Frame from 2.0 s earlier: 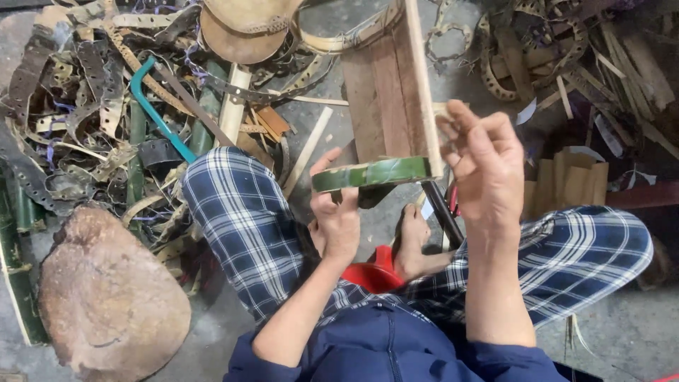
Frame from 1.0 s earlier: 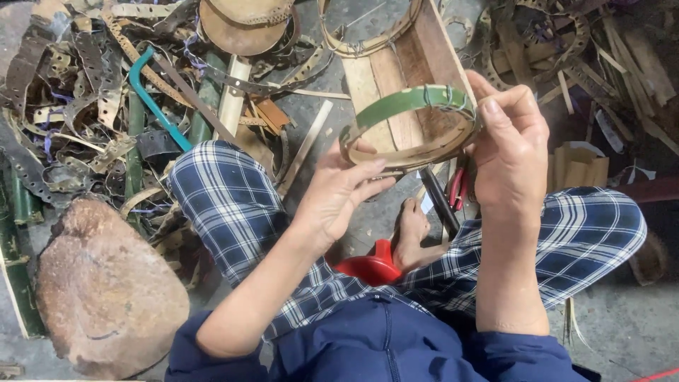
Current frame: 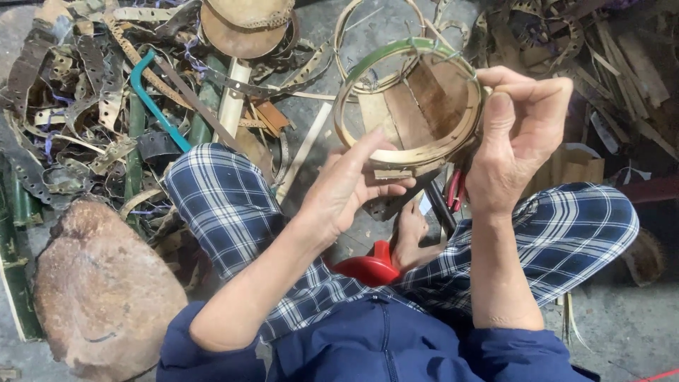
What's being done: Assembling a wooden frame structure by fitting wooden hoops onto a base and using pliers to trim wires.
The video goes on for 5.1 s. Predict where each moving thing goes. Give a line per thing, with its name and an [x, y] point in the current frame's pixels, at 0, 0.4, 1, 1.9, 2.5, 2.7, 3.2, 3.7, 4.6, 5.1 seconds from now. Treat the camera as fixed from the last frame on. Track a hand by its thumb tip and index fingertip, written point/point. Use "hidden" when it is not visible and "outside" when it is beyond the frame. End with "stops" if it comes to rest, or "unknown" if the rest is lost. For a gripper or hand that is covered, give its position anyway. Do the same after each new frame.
wooden slat frame with bamboo hoops: [408, 104] [407, 104] [395, 91] [390, 96] [389, 101] [391, 101] [393, 99] [402, 101] [393, 91] [392, 91]
left hand: [384, 136]/[401, 153] [374, 139]/[389, 153] [372, 160]/[364, 153] [374, 162]/[370, 161] [377, 164]/[377, 160] [376, 162]/[378, 159] [387, 174]/[382, 165] [397, 178]/[390, 168] [388, 175]/[388, 171] [390, 171]/[388, 166]
right hand: [494, 91]/[508, 96] [489, 103]/[501, 110] [482, 141]/[489, 144] [395, 166]/[394, 170] [385, 166]/[380, 170] [393, 166]/[384, 171] [397, 177]/[381, 170] [459, 177]/[449, 180] [461, 183]/[471, 187] [480, 161]/[478, 168]

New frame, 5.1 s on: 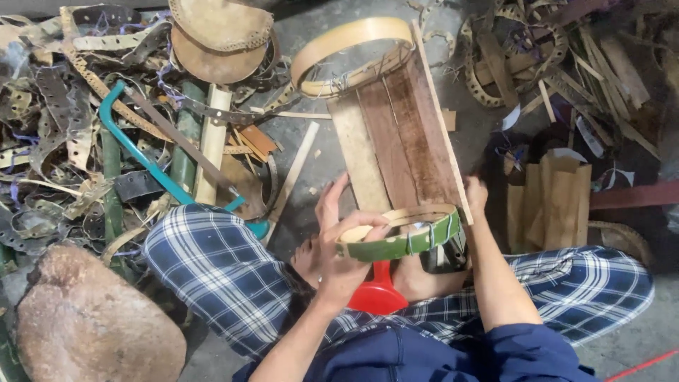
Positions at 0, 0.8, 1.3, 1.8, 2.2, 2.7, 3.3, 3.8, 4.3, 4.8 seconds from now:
wooden slat frame with bamboo hoops: [390, 143] [410, 155] [413, 155] [403, 151] [406, 151] [411, 152] [417, 152] [414, 153] [416, 156] [416, 158]
red-handled pliers: hidden [474, 295] [423, 262] [437, 257] [436, 250] [426, 257] [440, 255] [459, 288] [440, 300] [419, 285]
left hand: [391, 226]/[389, 222] [405, 250]/[398, 235] [407, 251]/[401, 237] [403, 246]/[397, 231] [399, 234]/[393, 224] [393, 238]/[393, 233] [395, 237]/[396, 231] [394, 237]/[393, 233] [394, 244]/[390, 239] [394, 258]/[395, 237]
right hand: [469, 177]/[467, 182] [489, 317]/[446, 299] [426, 289]/[448, 254] [431, 288]/[455, 251] [425, 280]/[451, 248] [425, 291]/[430, 263] [437, 289]/[447, 265] [445, 312]/[449, 263] [442, 341]/[407, 303] [433, 330]/[395, 295]

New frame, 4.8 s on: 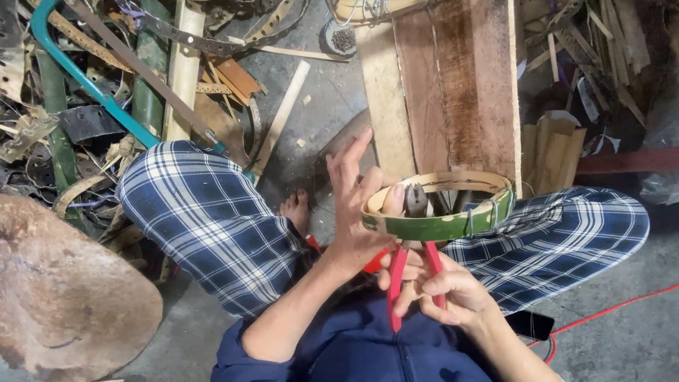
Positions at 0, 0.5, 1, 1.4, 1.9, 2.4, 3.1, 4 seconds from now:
red-handled pliers: [416, 244] [421, 238] [440, 247] [442, 242] [441, 247] [435, 244] [434, 245] [436, 250]
left hand: [407, 211]/[401, 190] [410, 196]/[399, 193] [413, 201]/[390, 200] [416, 207]/[413, 190] [410, 197]/[411, 186] [411, 200]/[414, 188] stops
right hand: [428, 289]/[389, 254] [410, 260]/[398, 262] [432, 271]/[415, 270] [447, 259]/[435, 270] [451, 267]/[440, 280] [441, 258]/[429, 270] [439, 259]/[425, 269] [439, 265]/[423, 274]

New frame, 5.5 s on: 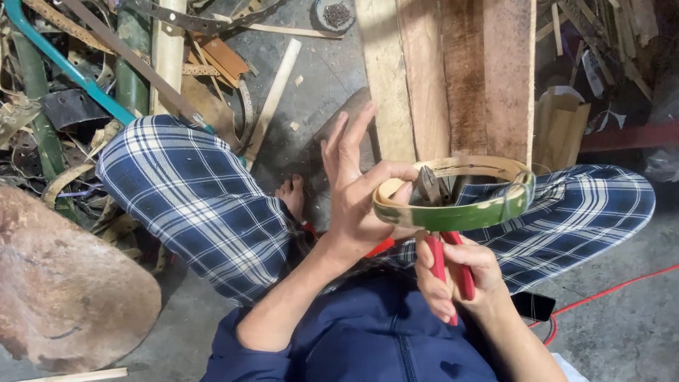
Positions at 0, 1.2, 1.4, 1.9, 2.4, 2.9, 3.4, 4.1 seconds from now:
wooden slat frame with bamboo hoops: [449, 83] [446, 85] [453, 88] [447, 89] [446, 93] [444, 96] [443, 101] [446, 102]
red-handled pliers: [439, 233] [439, 237] [420, 243] [442, 242] [421, 248] [455, 262] [458, 204] [452, 206]
left hand: [411, 183]/[413, 177] [408, 185]/[415, 176] [410, 189]/[419, 182] [418, 188]/[421, 173] [408, 189]/[415, 186] [416, 194]/[417, 188] stops
right hand: [444, 248]/[433, 261] [457, 262]/[409, 249] [416, 269]/[390, 253] [460, 254]/[432, 277] [423, 264]/[397, 256] [441, 265]/[426, 260] [419, 215]/[436, 195] [427, 199]/[432, 190]

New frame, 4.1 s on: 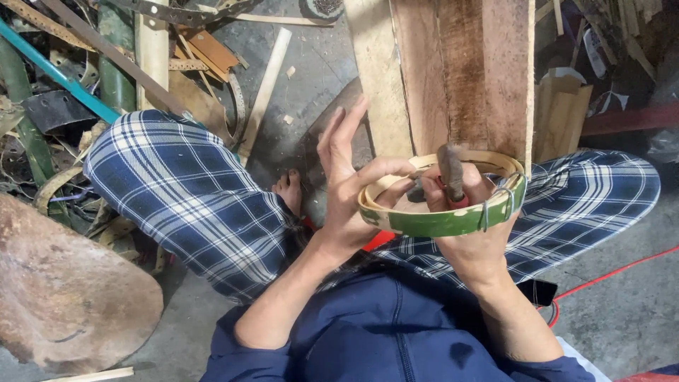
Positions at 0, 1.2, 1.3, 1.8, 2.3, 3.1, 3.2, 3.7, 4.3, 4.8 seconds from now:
red-handled pliers: [454, 189] [461, 213] [441, 203] [475, 217] [447, 198] [454, 206] [467, 216] [474, 225] [444, 183] [476, 232]
left hand: [420, 181]/[414, 168] [412, 181]/[416, 175] [416, 182]/[416, 175] [409, 179]/[413, 178] [409, 181]/[414, 175] [403, 182]/[420, 163] [398, 179]/[410, 158] [396, 177]/[401, 164] stops
right hand: [428, 183]/[432, 173] [455, 227]/[470, 186] [447, 226]/[457, 186] [465, 225]/[474, 180] [451, 222]/[460, 187] [449, 228]/[466, 192] [458, 228]/[474, 197] [461, 230]/[479, 208] [439, 202]/[452, 178] [455, 219]/[466, 203]

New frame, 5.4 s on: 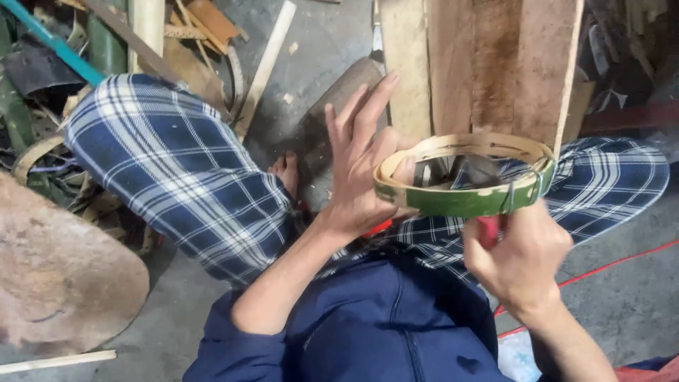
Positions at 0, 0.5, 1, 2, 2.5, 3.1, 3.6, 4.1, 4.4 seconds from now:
wooden slat frame with bamboo hoops: [473, 69] [481, 68] [490, 61] [495, 64] [497, 60] [495, 54] [538, 58] [588, 59] [618, 37]
red-handled pliers: [486, 202] [461, 178] [457, 174] [507, 217] [465, 177] [579, 190] [633, 163] outside outside
left hand: [421, 154]/[420, 146] [424, 158]/[421, 143] [450, 188]/[416, 144] [430, 173]/[419, 140] [433, 177]/[418, 140] [417, 178]/[429, 145] [449, 181]/[486, 136] [505, 183]/[523, 128] [528, 167]/[535, 110]
right hand: [477, 209]/[489, 198] [461, 200]/[481, 179] [458, 200]/[473, 180] [476, 208]/[498, 186] [461, 207]/[478, 191] [528, 201]/[566, 152] [551, 164]/[605, 130] [618, 145]/[638, 124] [654, 151]/[657, 140]

